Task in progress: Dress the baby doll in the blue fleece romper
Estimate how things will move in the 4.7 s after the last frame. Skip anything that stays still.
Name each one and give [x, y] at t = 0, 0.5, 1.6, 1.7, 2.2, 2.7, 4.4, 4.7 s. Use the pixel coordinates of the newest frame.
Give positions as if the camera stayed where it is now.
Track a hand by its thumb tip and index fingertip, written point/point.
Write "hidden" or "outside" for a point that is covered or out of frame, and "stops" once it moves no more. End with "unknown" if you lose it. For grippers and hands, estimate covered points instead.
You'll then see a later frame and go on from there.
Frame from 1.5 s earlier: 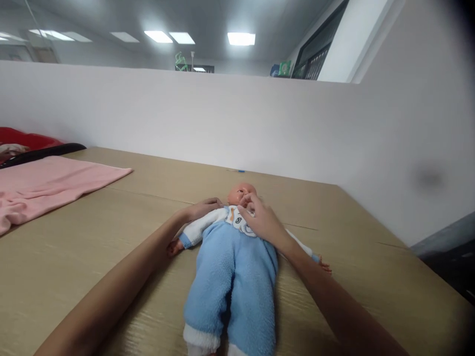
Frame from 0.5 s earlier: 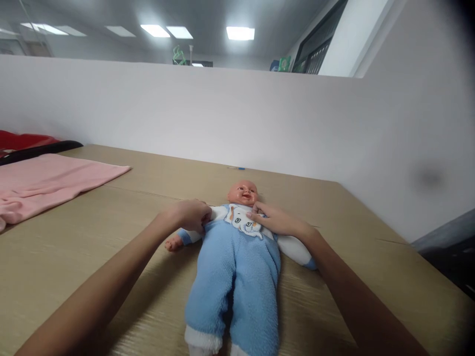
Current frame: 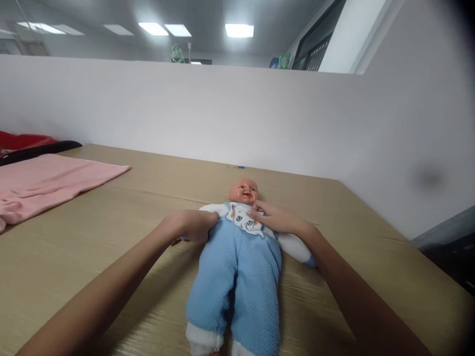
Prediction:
left hand: [199, 237]/[207, 233] [200, 241]/[205, 232] [274, 219]/[269, 215] [274, 218]/[270, 216] [275, 228]/[275, 224] [275, 221]/[268, 219] [255, 212]/[260, 210] [252, 210]/[258, 208]
right hand: [246, 211]/[255, 217] [246, 210]/[255, 216] [308, 259]/[309, 242] [310, 250]/[315, 233] [277, 226]/[277, 213] [276, 233]/[267, 234] [271, 220]/[265, 220] [287, 249]/[282, 232]

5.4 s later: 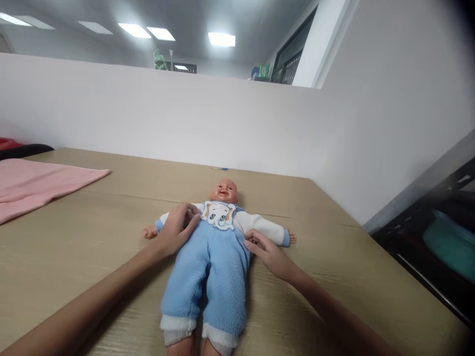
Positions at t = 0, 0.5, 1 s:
left hand: [200, 214]/[199, 215] [196, 217]/[192, 224] [223, 214]/[221, 209]
right hand: [242, 241]/[246, 247] [248, 234]/[251, 235] [272, 239]/[268, 223]

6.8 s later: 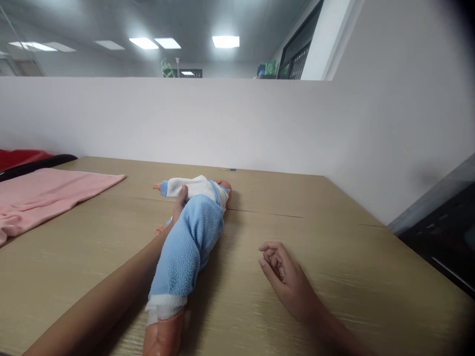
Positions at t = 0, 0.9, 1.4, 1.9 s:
baby doll in blue and white fleece romper: hidden [217, 236] [228, 248] [227, 245]
right hand: [262, 257]/[261, 254] [260, 260]/[257, 254] [290, 230]/[278, 230] unknown

